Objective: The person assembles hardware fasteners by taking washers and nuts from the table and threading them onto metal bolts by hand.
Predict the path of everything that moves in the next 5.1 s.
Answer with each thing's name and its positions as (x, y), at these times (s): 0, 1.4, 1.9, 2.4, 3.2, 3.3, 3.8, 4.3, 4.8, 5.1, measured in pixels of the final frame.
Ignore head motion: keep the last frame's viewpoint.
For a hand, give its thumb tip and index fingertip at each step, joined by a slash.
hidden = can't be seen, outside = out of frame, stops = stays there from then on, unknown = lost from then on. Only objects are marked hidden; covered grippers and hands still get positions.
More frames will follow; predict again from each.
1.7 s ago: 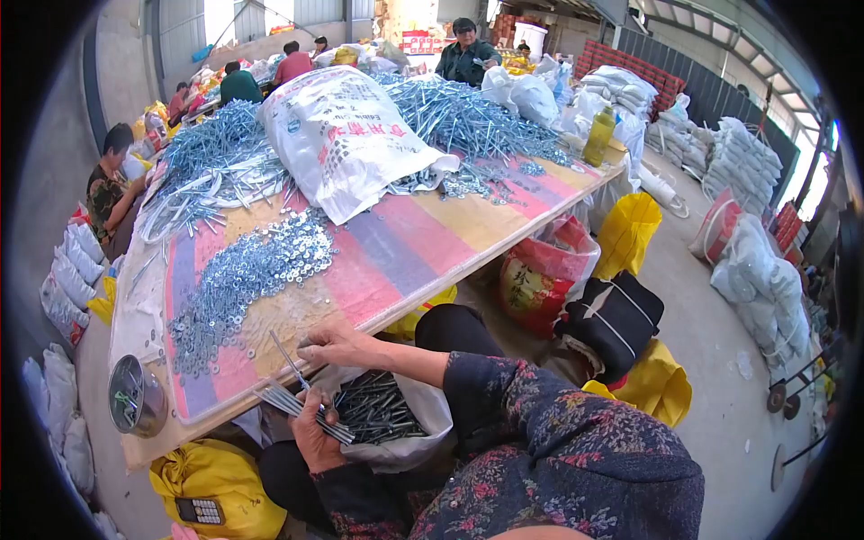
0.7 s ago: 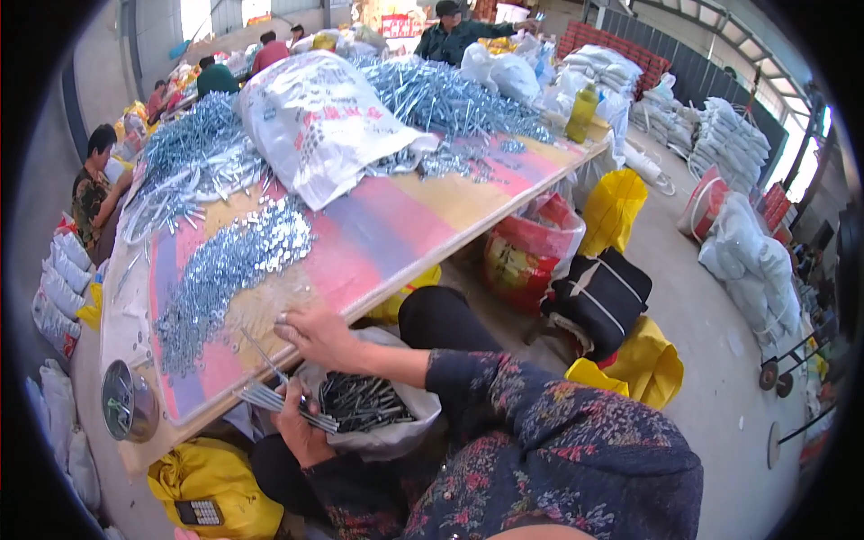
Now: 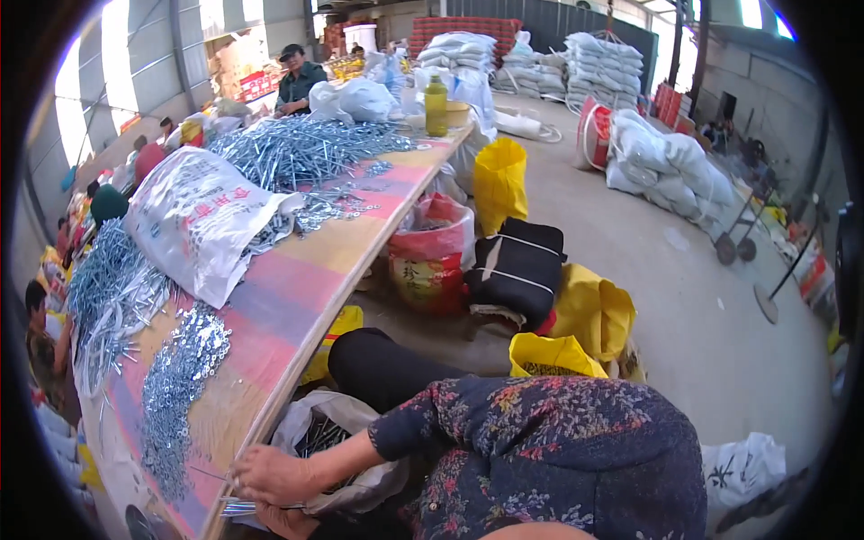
bundle of long metal bolts: (243, 508) (266, 495) (257, 487) (305, 482) (299, 445) (276, 427) (275, 438) (280, 439) (282, 432) (286, 448)
long silver bolt: (216, 477) (223, 460) (238, 446) hidden hidden hidden hidden hidden hidden hidden
left hand: (257, 478)/(261, 470) (254, 473)/(255, 470) (270, 468)/(274, 467) (301, 462)/(304, 454) (295, 420)/(303, 415) (274, 404)/(281, 401) (279, 419)/(288, 419) (285, 414)/(292, 413) (299, 425)/(298, 420) (284, 424)/(290, 426)
right hand: (251, 494)/(251, 489) (231, 451)/(224, 449) (258, 462)/(263, 456) (280, 459)/(287, 457) (251, 364)/(267, 375) (245, 340)/(259, 353) (257, 251)/(259, 245) (271, 296)/(269, 302) (272, 359)/(272, 362) (263, 362)/(271, 367)

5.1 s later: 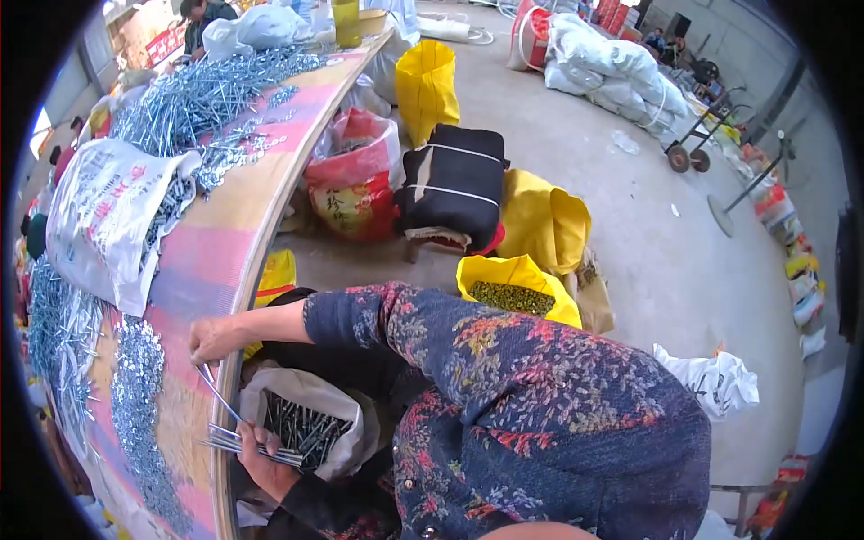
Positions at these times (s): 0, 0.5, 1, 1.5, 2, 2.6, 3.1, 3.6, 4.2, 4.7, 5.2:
bundle of long metal bolts: (251, 447) (234, 460) (244, 511) (242, 489) (236, 504) (234, 485) (221, 476) (248, 461) (240, 459) (241, 467) (248, 485)
long silver bolt: (220, 394) (210, 417) (198, 494) (198, 458) (188, 483) (195, 477) (199, 450) (205, 421) (204, 416) (193, 427) (202, 446)
left hand: (240, 422)/(246, 421) (240, 438)/(243, 435) (220, 495)/(218, 484) (228, 470)/(229, 460) (212, 485)/(211, 478) (222, 475)/(221, 471) (228, 460)/(232, 455) (237, 441)/(242, 432) (233, 434)/(236, 433) (226, 443)/(230, 441) (238, 459)/(241, 457)
right hand: (196, 363)/(206, 363) (185, 398)/(192, 401) (190, 472)/(181, 466) (165, 440)/(172, 446) (156, 447)/(148, 446) (160, 402)/(155, 394) (170, 408)/(174, 407) (178, 403)/(180, 403) (155, 299)/(158, 291) (99, 329)/(111, 325) (171, 430)/(180, 420)

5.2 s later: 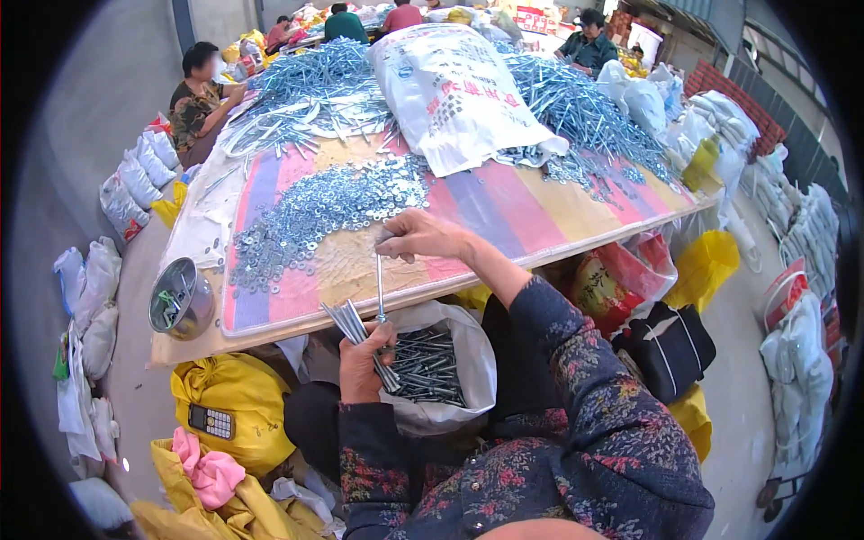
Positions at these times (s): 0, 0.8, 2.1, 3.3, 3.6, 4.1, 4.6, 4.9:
bundle of long metal bolts: (362, 343) (373, 329) (340, 327) (340, 322) (360, 327) (381, 349) (393, 342) (378, 335)
long silver bolt: (379, 286) (379, 273) (338, 278) (378, 272) hidden hidden hidden hidden
long silver bolt: hidden hidden hidden hidden hidden (398, 299) (413, 287) (402, 288)
left hand: (387, 326)/(387, 327) (389, 310)/(385, 307) (374, 326)/(374, 314) (374, 318)/(379, 319) (383, 332)/(391, 326) (391, 323)/(406, 317) (411, 332)/(422, 336) (399, 327)/(412, 335)
right hand: (383, 251)/(392, 255) (381, 283)/(375, 281) (352, 322)/(355, 310) (372, 304)/(374, 304) (397, 309)/(393, 306) (385, 269)/(392, 283) (476, 175)/(484, 178) (461, 171)/(462, 159)

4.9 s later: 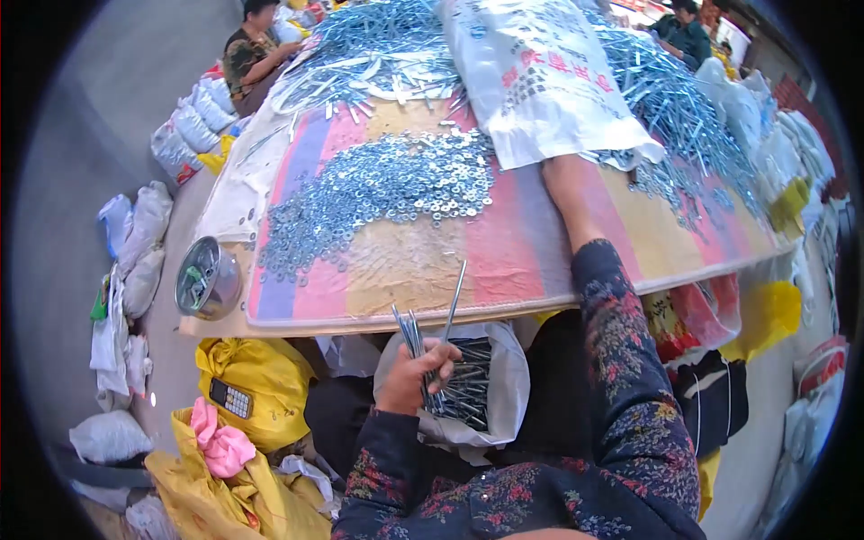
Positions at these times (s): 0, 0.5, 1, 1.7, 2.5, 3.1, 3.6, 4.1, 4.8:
bundle of long metal bolts: (417, 351) (410, 319) (416, 329) (416, 358) (361, 357) (383, 347) (401, 344) (422, 343) (417, 348)
long silver bolt: (455, 302) (431, 254) (434, 269) (445, 303) (361, 300) (400, 292) (412, 285) (429, 299) (432, 295)
left hand: (443, 347)/(455, 357) (430, 295)/(446, 296) (434, 314)/(448, 306) (443, 341)/(453, 349) (367, 331)/(376, 331) (405, 337)/(416, 332) (422, 322)/(435, 320) (442, 336)/(448, 338) (441, 332)/(452, 331)
right hand: (551, 160)/(554, 145) (569, 165)/(571, 152) (498, 126)/(493, 120) (486, 243)/(476, 236) (366, 291)/(369, 286) (403, 248)/(396, 259) (446, 257)/(439, 242) (471, 187)/(481, 179) (471, 202)/(479, 193)

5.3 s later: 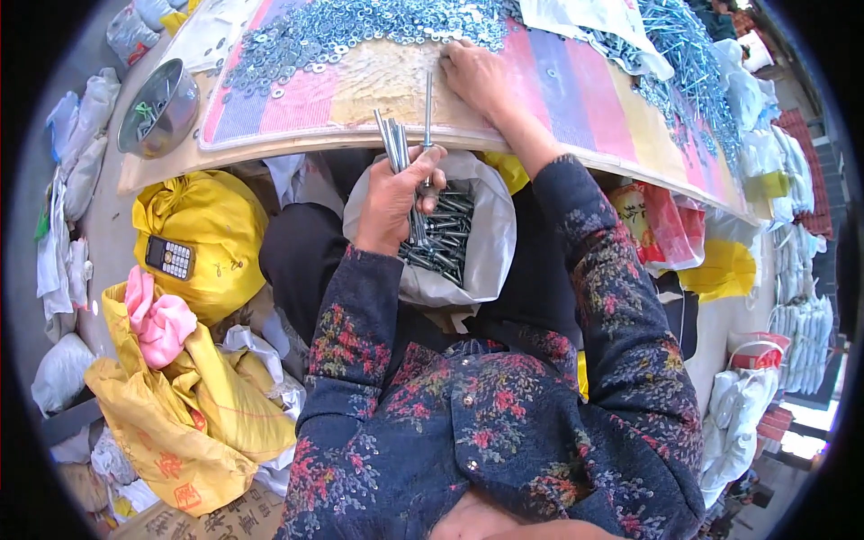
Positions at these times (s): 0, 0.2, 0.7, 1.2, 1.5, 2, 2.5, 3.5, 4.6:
bundle of long metal bolts: (401, 173) (398, 172) (411, 180) (409, 169) (397, 191) (394, 180) (367, 179) (352, 149) (345, 198)
long silver bolt: (428, 111) (428, 115) (451, 117) (454, 103) (438, 124) (435, 120) (386, 109) (367, 103) hidden
left hand: (435, 153)/(443, 157) (434, 157)/(439, 161) (445, 164)/(449, 169) (445, 160)/(442, 159) (429, 172)/(426, 174) (418, 162)/(418, 165) (394, 152)/(392, 149) (386, 140)/(384, 146) (376, 167)/(387, 174)
right hand: (446, 61)/(448, 55) (440, 71)/(445, 78) (468, 80)/(462, 86) (489, 45)/(498, 43) (455, 82)/(454, 96) (437, 80)/(443, 94) (412, 139)/(420, 141) (422, 86)/(409, 75) (428, 182)/(443, 173)

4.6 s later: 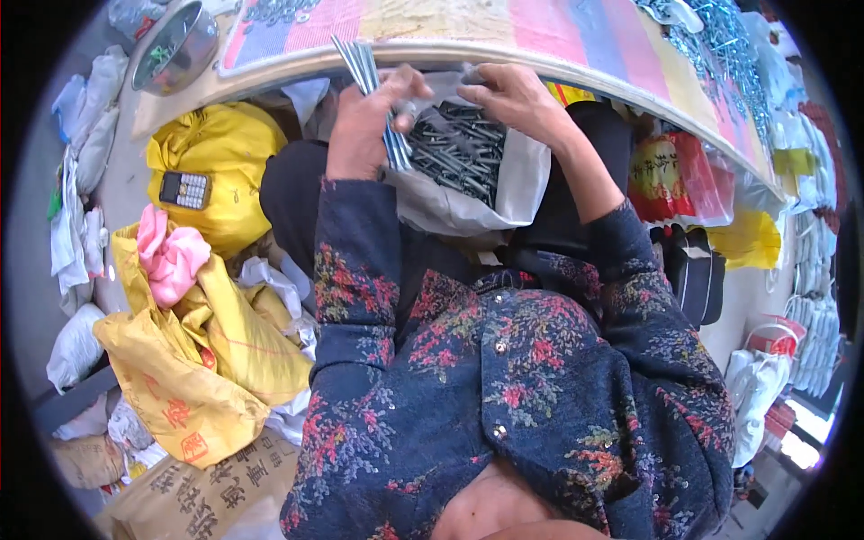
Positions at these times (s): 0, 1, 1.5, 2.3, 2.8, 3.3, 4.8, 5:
bundle of long metal bolts: (374, 103) (443, 101) (452, 97) (422, 93) (356, 95) (353, 92) (393, 79) (418, 85)
long silver bolt: hidden (485, 47) (498, 51) (477, 40) (367, 19) (360, 30) (419, 21) (454, 20)
short metal sleeve: hidden hidden hidden (500, 6) (375, 43) hidden hidden hidden
left hand: (408, 70)/(419, 80) (471, 85)/(476, 102) (481, 89)/(491, 104) (464, 82)/(470, 101) (387, 57)/(389, 61) (381, 58)/(390, 63) (429, 61)/(438, 67) (453, 67)/(463, 73)
right hand: (462, 94)/(477, 89) outside/(576, 1) (582, 0)/(588, 4) outside/(500, 1) (373, 53)/(378, 64) outside outside outside

